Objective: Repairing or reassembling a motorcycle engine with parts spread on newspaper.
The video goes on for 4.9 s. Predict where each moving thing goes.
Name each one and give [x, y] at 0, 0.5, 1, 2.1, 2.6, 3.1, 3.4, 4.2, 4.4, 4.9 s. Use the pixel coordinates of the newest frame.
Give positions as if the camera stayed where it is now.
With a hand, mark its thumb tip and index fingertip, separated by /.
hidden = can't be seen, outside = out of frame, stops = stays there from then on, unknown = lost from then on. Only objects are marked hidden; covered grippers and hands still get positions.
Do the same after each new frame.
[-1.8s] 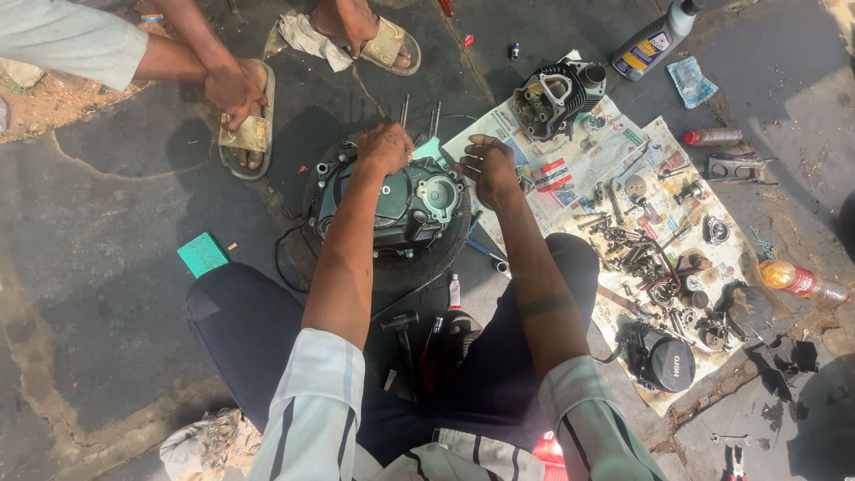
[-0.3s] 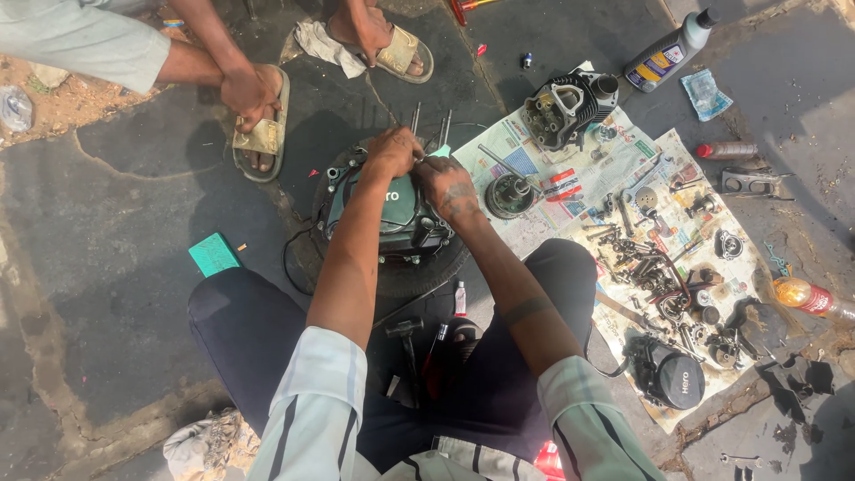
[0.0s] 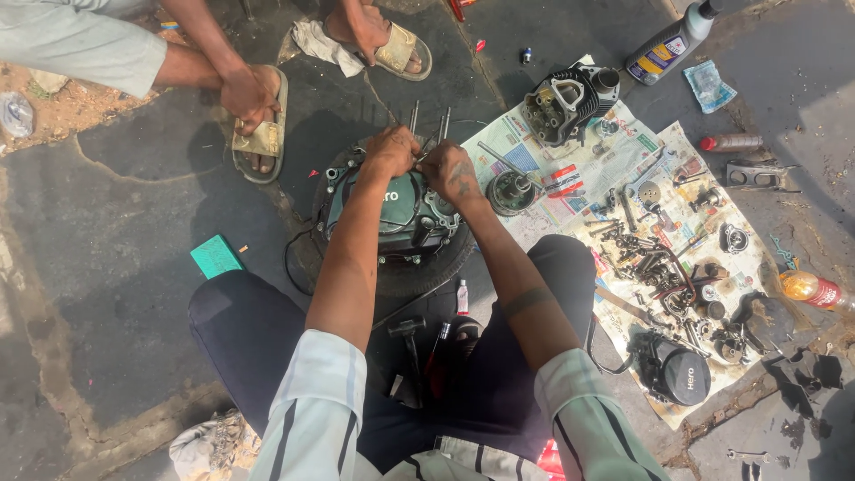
metal T-handle socket wrench: hidden hidden hidden [589, 369] [668, 430] [618, 269] [462, 191] [409, 106] [405, 105] [409, 123]
left hand: [411, 160]/[415, 148] [413, 148]/[420, 141] [495, 249]/[500, 237] [437, 334]/[434, 319] [451, 316]/[452, 301] [590, 241]/[549, 189] [478, 190]/[495, 167] [404, 140]/[403, 124] [410, 143]/[412, 134] [416, 142]/[411, 126]
right hand: [423, 167]/[420, 159] [454, 158]/[458, 149] [673, 266]/[666, 256] [589, 385]/[601, 374] [692, 421]/[693, 418] [697, 330]/[678, 314] [544, 275]/[567, 237] [405, 134]/[419, 117] [405, 132]/[416, 118] [414, 133]/[427, 128]

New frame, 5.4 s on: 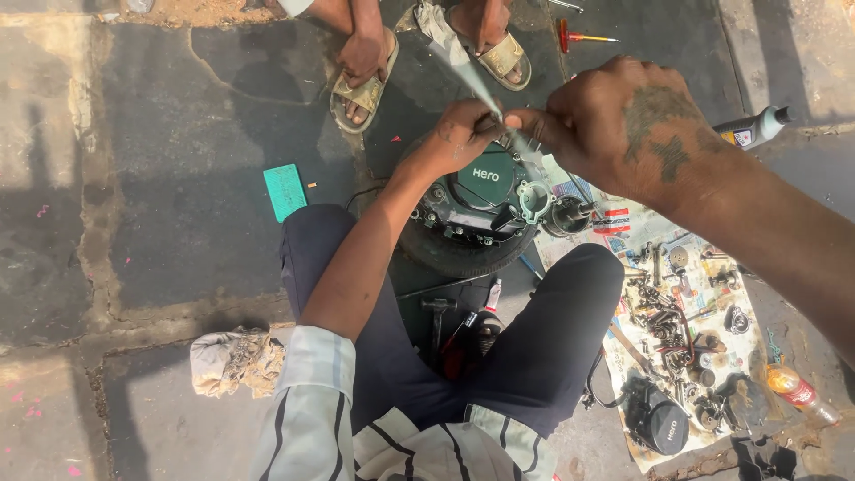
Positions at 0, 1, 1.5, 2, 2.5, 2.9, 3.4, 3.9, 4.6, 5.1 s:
metal T-handle socket wrench: [500, 119] [509, 101] [503, 117] [493, 130] [475, 144] [454, 145] [469, 138] [480, 148] [480, 164] [477, 149]
left hand: [508, 125]/[502, 121] [497, 130]/[499, 122] [508, 124]/[500, 125] [499, 141]/[499, 131] [476, 161]/[468, 162] [469, 164]/[465, 157] [481, 144]/[485, 140] [475, 162]/[475, 150] [482, 158]/[484, 148] [482, 168]/[478, 162]
right hand: [533, 117]/[575, 144] [526, 123]/[522, 122] [512, 87]/[565, 136] [521, 133]/[518, 122] [481, 167]/[492, 161] [502, 166]/[489, 158] [525, 178]/[493, 124] [518, 163]/[519, 158] [518, 196]/[471, 131] [482, 151]/[482, 165]

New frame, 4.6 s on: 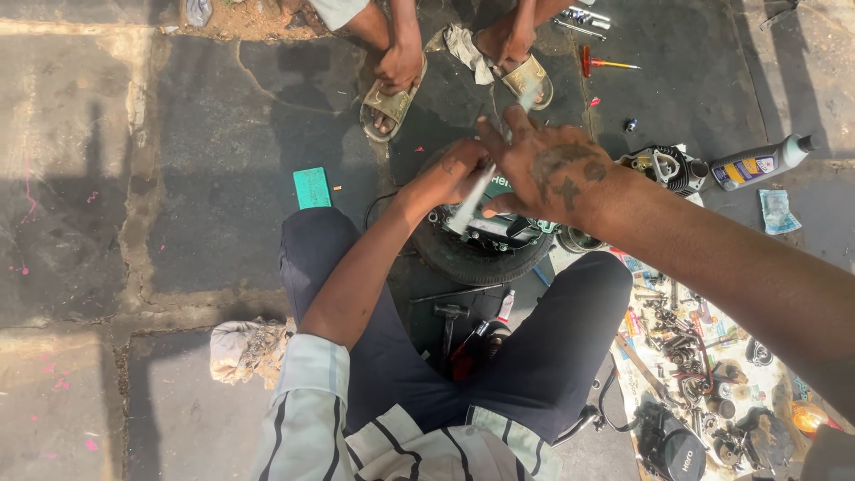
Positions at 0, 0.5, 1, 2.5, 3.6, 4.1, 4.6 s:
metal T-handle socket wrench: [486, 174] [485, 161] [480, 159] [480, 189] [518, 217] [502, 217] [481, 206]
left hand: [490, 171]/[493, 161] [490, 181]/[487, 176] [487, 162]/[490, 151] [486, 210]/[489, 202] [510, 230]/[518, 218] [498, 221]/[497, 218] [497, 217]/[493, 213]
right hand: [519, 203]/[477, 140] [487, 159]/[487, 174] [494, 165]/[535, 237] [515, 208]/[503, 192] [490, 240]/[541, 294] [529, 242]/[504, 202] [522, 227]/[525, 228]

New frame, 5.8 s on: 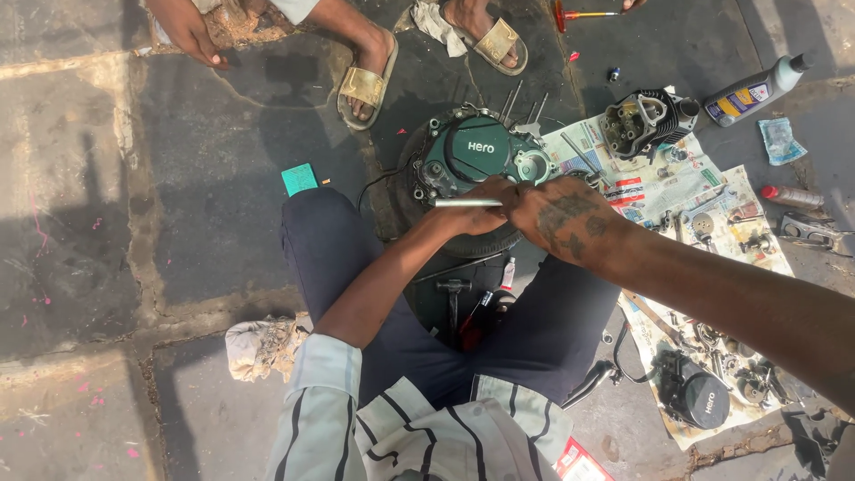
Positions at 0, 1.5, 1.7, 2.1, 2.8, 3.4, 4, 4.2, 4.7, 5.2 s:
metal T-handle socket wrench: [497, 203] [506, 207] [522, 206] [520, 200] [510, 226] [542, 217] [535, 216] [552, 216] [562, 215] [563, 218]
left hand: [515, 211]/[504, 208] [515, 223]/[506, 218] [529, 216]/[526, 213] [513, 220]/[514, 214] [510, 224]/[514, 215] [542, 236]/[542, 236] [526, 238]/[521, 236] [558, 226]/[545, 230] [536, 233]/[534, 235] [544, 246]/[541, 239]
right hand: [534, 212]/[519, 191] [528, 249]/[525, 200] [507, 247]/[546, 237] [516, 231]/[548, 247] [544, 233]/[504, 200] [544, 235]/[546, 209] [578, 232]/[567, 220] [552, 239]/[571, 251] [533, 256]/[552, 217] [548, 236]/[565, 230]

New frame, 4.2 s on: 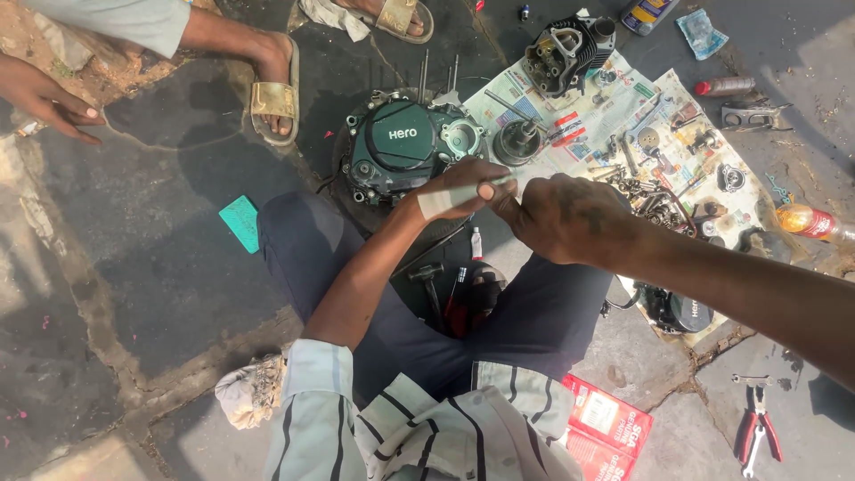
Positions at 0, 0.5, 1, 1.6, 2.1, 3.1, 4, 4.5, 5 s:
metal T-handle socket wrench: [494, 184] [505, 179] [506, 183] [503, 192] [485, 187] [525, 166] [523, 159] [532, 166] [507, 175]
left hand: [504, 191]/[495, 198] [489, 201]/[488, 204] [499, 212]/[496, 206] [486, 207]/[486, 197] [491, 207]/[484, 203] [508, 180]/[508, 174] [523, 181]/[523, 178] [515, 178]/[527, 174] [516, 181]/[514, 182]
right hand: [497, 211]/[521, 216] [484, 233]/[493, 187] [490, 211]/[509, 197] [531, 203]/[481, 190] [512, 204]/[503, 190] [549, 162]/[550, 159] [530, 187]/[535, 181] [539, 188]/[542, 170] [519, 197]/[523, 171]

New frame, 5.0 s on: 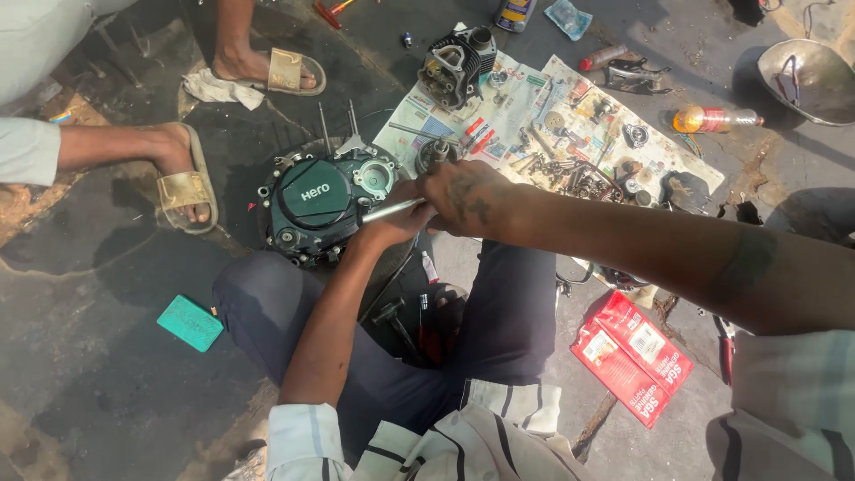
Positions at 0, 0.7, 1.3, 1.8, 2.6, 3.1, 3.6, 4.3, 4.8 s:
metal T-handle socket wrench: [422, 202] [419, 178] [444, 159] [445, 163] [452, 163] [451, 172] [451, 166] [443, 143] [490, 136]
left hand: [435, 202]/[434, 203] [425, 196]/[433, 198] [442, 173]/[442, 174] [441, 172]/[439, 176] [454, 169]/[460, 165] [457, 175]/[455, 175] [458, 169]/[455, 174] [453, 175]/[449, 154] [480, 159]/[467, 160]
right hand: [436, 223]/[432, 196] [421, 194]/[444, 187] [435, 169]/[455, 169] [431, 168]/[456, 175] [467, 185]/[444, 148] [475, 176]/[467, 159] [446, 160]/[503, 185] [504, 153]/[479, 156] [521, 124]/[533, 120]

